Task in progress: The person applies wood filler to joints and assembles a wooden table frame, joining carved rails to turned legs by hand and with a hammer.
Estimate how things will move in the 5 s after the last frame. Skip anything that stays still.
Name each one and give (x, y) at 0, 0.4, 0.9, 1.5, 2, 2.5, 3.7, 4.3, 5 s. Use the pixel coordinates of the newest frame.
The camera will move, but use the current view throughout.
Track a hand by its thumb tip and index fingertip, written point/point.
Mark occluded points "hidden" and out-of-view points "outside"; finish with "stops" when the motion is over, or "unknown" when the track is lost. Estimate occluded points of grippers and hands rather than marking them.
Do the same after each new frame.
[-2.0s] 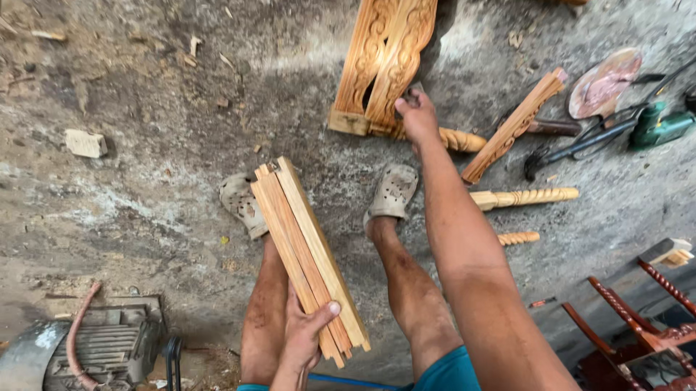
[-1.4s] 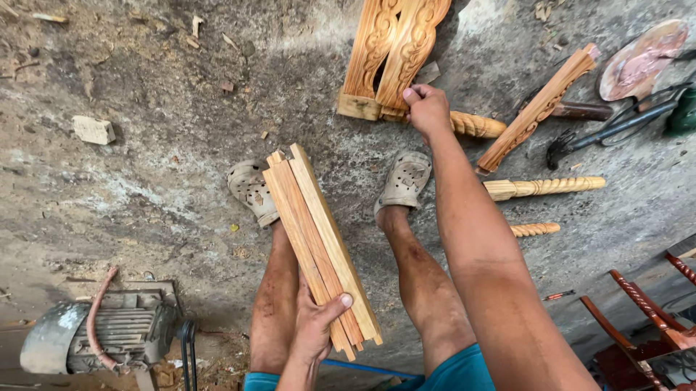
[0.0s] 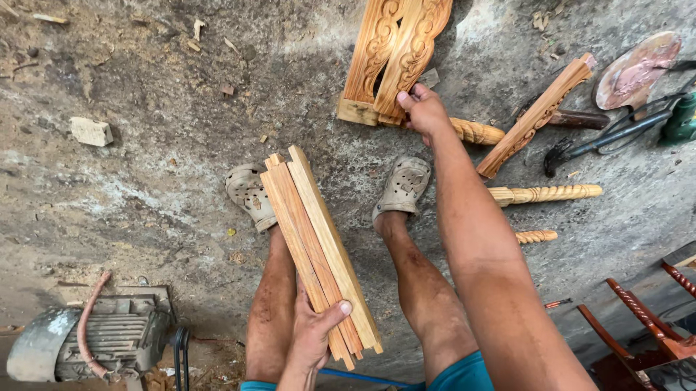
bundle of wooden rails: (321, 256) (318, 256) (319, 256) (314, 261) (280, 298) outside outside outside outside
left hand: (349, 304)/(319, 265) (348, 306)/(320, 266) (347, 306)/(319, 265) (344, 311)/(317, 266) (310, 346)/(285, 301) outside outside outside outside
right hand: (400, 94)/(398, 91) (400, 94)/(399, 91) (405, 91)/(403, 89) (422, 154)/(424, 148) (416, 292)/(418, 275) outside outside outside outside

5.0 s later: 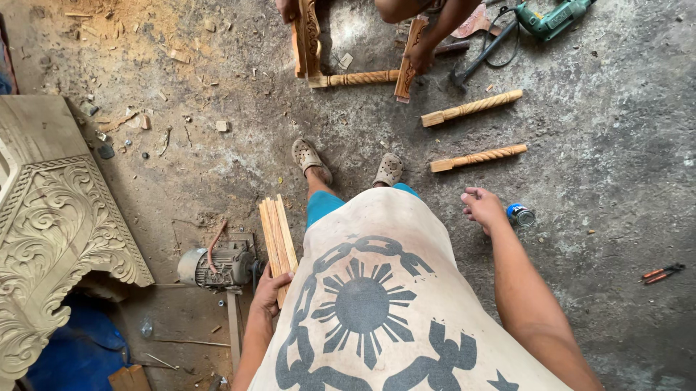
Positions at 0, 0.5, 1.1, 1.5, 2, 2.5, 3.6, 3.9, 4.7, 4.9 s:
bundle of wooden rails: (278, 248) (278, 248) (284, 253) (279, 250) (272, 239) (278, 225) (280, 229) stops
right hand: (462, 196)/(464, 190) (468, 204)/(471, 199) (467, 199)/(470, 194) (459, 197)/(461, 193) (456, 201)/(458, 197) (463, 208)/(465, 205) (460, 199)/(462, 195) stops

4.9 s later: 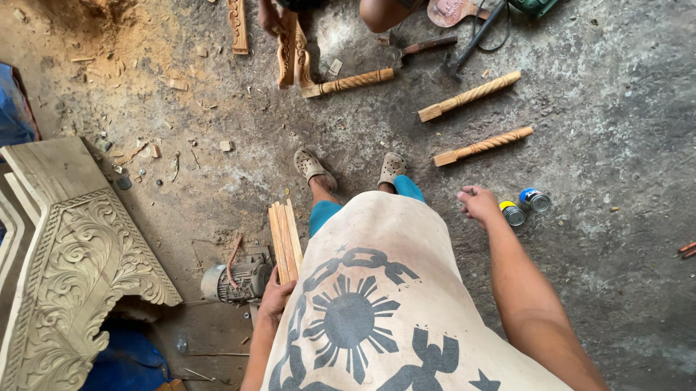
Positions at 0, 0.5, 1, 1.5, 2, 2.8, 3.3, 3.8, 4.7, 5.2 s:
bundle of wooden rails: (286, 244) (293, 251) (294, 256) (283, 253) (254, 233) (260, 204) (298, 187) (297, 151) (319, 161) (319, 161)
carved rail with pink filler on its ends: (286, 52) (286, 52) (286, 52) (286, 52) (286, 52) (286, 52) (286, 52) (286, 52) (306, 17) outside
small piece of sandpaper: (335, 66) (335, 66) (335, 66) (335, 66) (335, 66) (335, 66) (335, 66) (335, 66) (358, 66) (476, 37)
left hand: (298, 281)/(280, 263) (303, 282)/(287, 263) (304, 285)/(287, 266) (286, 277)/(272, 259) (250, 250)/(244, 234) (260, 220)/(249, 207) (303, 190)/(285, 186) (310, 146)/(288, 157) (349, 148)/(339, 152) (477, 30)/(476, 31)
right hand: (458, 194)/(459, 190) (460, 190)/(462, 186) (461, 191)/(464, 187) (454, 196)/(459, 189) (406, 216)/(414, 208) (438, 224)/(442, 216) (527, 176)/(534, 174) (396, 55)/(403, 51) (376, 3)/outside outside

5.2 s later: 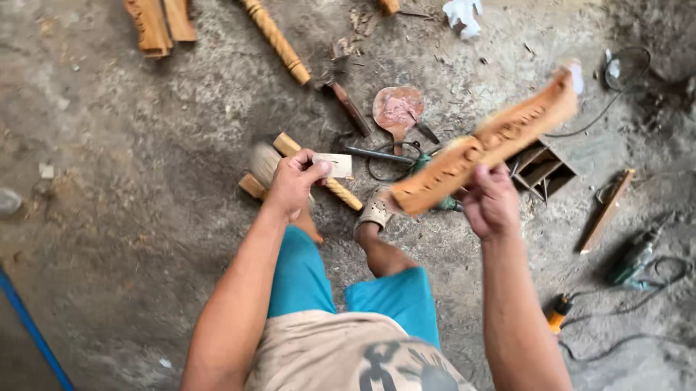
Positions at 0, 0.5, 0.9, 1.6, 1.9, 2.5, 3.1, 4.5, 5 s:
carved rail with pink filler on its ends: (487, 143) (506, 179) (422, 115) (342, 95) (339, 90) (345, 101) stops
darker turned wooden leg: (254, 188) (254, 188) (254, 188) (254, 188) (280, 206) (287, 211) (284, 212) (310, 199) (312, 196)
putty knife: (425, 129) (425, 129) (425, 129) (425, 129) (425, 129) (424, 120) (404, 126) (319, 177) (321, 174)
small piece of sandpaper: (334, 165) (284, 281) (321, 296) (229, 221) (195, 194) stops
left hand: (327, 169)/(328, 168) (281, 293)/(283, 292) (317, 302)/(318, 302) (284, 206)/(263, 209) (290, 204)/(267, 203) (248, 214)/(235, 208) (294, 204)/(270, 208) (320, 202)/(303, 187) (321, 202)/(305, 187)
right hand: (477, 164)/(478, 147) (511, 194)/(507, 180) (440, 125)/(437, 110) (350, 80)/(340, 80) (345, 84)/(337, 80) (433, 126)/(439, 123) (417, 126)/(413, 123) (338, 171)/(330, 169) (342, 170)/(332, 167)

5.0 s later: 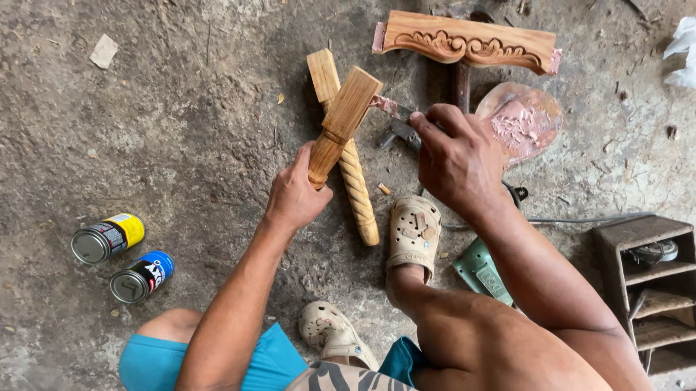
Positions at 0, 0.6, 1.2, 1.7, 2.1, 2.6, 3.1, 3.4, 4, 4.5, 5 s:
darker turned wooden leg: (326, 157) (332, 158) (329, 169) (326, 167) (254, 166) (242, 158) stops
lighter turned wooden leg: (347, 154) (347, 154) (347, 154) (347, 154) (347, 154) (347, 154) (341, 146) (339, 160) (319, 168) stops
putty knife: (396, 110) (386, 133) (390, 122) (383, 138) (537, 135) (518, 139) (505, 130) (508, 141) (372, 114) (373, 104) (370, 119)
left hand: (325, 185)/(316, 142) (331, 185)/(322, 138) (335, 188)/(332, 150) (334, 179)/(318, 135) (273, 166)/(253, 156) (272, 157)/(224, 141) (358, 158)/(333, 142) (356, 167)/(327, 145) (320, 195)/(307, 146) (307, 192)/(308, 144) (309, 194)/(308, 146)
right hand: (429, 135)/(413, 117) (408, 146)/(397, 137) (423, 135)/(413, 129) (413, 157)/(397, 139) (540, 152)/(540, 142) (530, 156)/(523, 148) (521, 151)/(516, 141) (511, 152)/(511, 142) (396, 114)/(391, 117) (399, 107)/(388, 109) (397, 119)/(386, 126)

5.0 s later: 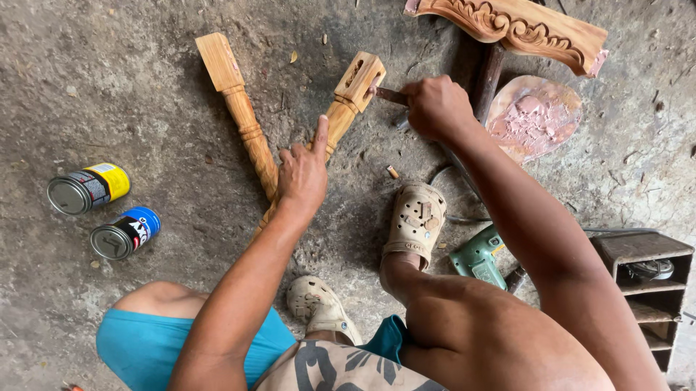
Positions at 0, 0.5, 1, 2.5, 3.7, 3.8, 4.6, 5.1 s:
lighter turned wooden leg: (328, 139) (339, 138) (341, 139) (330, 140) (330, 138) (328, 139) (337, 135) (350, 141)
putty knife: (391, 96) (397, 83) (384, 92) (379, 88) (397, 73) (392, 79) (432, 59) (545, 155)
left hand: (313, 169)/(318, 117) (316, 167)/(318, 119) (321, 171)/(317, 122) (321, 169)/(316, 118) (327, 176)/(313, 119) (327, 177)/(313, 121) (323, 174)/(312, 118) (342, 159)/(329, 131)
right hand: (419, 99)/(405, 104) (423, 74)/(415, 86) (412, 95)/(413, 104) (395, 99)/(405, 111) (432, 75)/(408, 71) (434, 79)/(405, 76) (462, 91)/(447, 79) (548, 180)/(549, 173)

